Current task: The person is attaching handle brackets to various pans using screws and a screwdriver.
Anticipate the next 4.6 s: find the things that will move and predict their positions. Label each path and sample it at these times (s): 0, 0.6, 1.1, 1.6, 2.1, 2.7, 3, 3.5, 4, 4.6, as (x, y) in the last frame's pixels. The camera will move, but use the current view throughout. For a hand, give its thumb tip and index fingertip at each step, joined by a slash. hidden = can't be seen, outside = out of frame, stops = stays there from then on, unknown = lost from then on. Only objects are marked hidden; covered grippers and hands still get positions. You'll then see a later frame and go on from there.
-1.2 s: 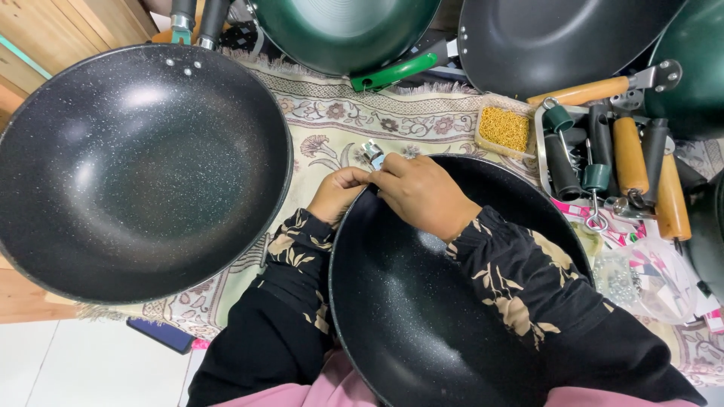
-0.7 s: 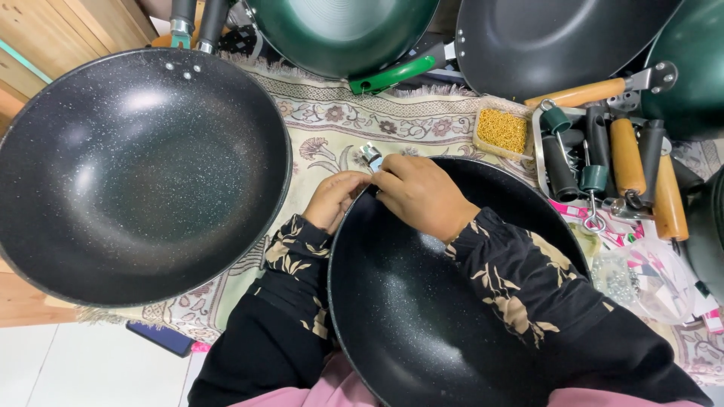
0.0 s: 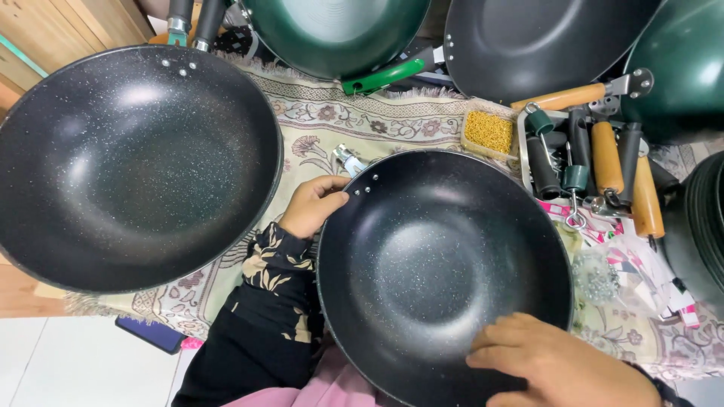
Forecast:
black speckled wok with metal handle bracket: (443, 280) (439, 253) (435, 213) (432, 199) (444, 190) (432, 179) (432, 179) (432, 177) (426, 176) (433, 166)
left hand: (342, 200)/(352, 186) (306, 251)/(311, 231) (339, 292)/(334, 275) (390, 309)/(385, 305) (418, 367)/(427, 364) (456, 346)/(455, 342) (464, 346)/(467, 344) (461, 313)/(472, 261) (455, 287)/(465, 258) (477, 259)/(484, 235)
right hand: (486, 402)/(472, 365) (514, 373)/(503, 357) (559, 256)/(538, 235) (509, 271)/(509, 252) (504, 278)/(503, 273) (476, 356)/(477, 343) (486, 346)/(487, 335) (490, 292)/(494, 284) stops

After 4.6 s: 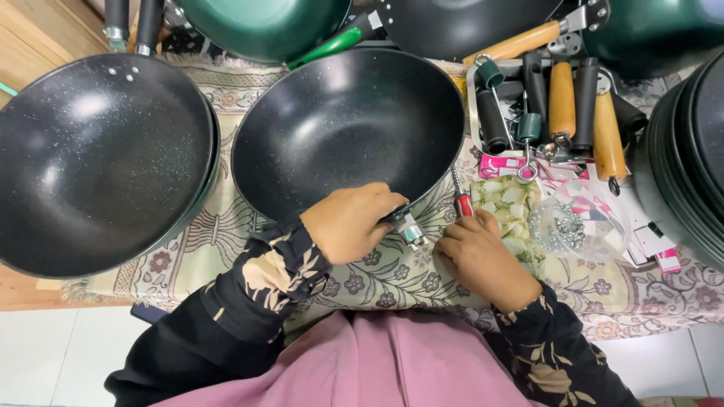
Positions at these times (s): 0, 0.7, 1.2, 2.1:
black speckled wok with metal handle bracket: (348, 138) (377, 116) stops
left hand: (390, 227)/(402, 202) (410, 162)/(424, 157) (416, 161)/(423, 163) (415, 165)/(430, 155)
right hand: (442, 259)/(443, 250) (450, 166)/(454, 158) (443, 151)/(441, 152) (432, 167)/(450, 148)

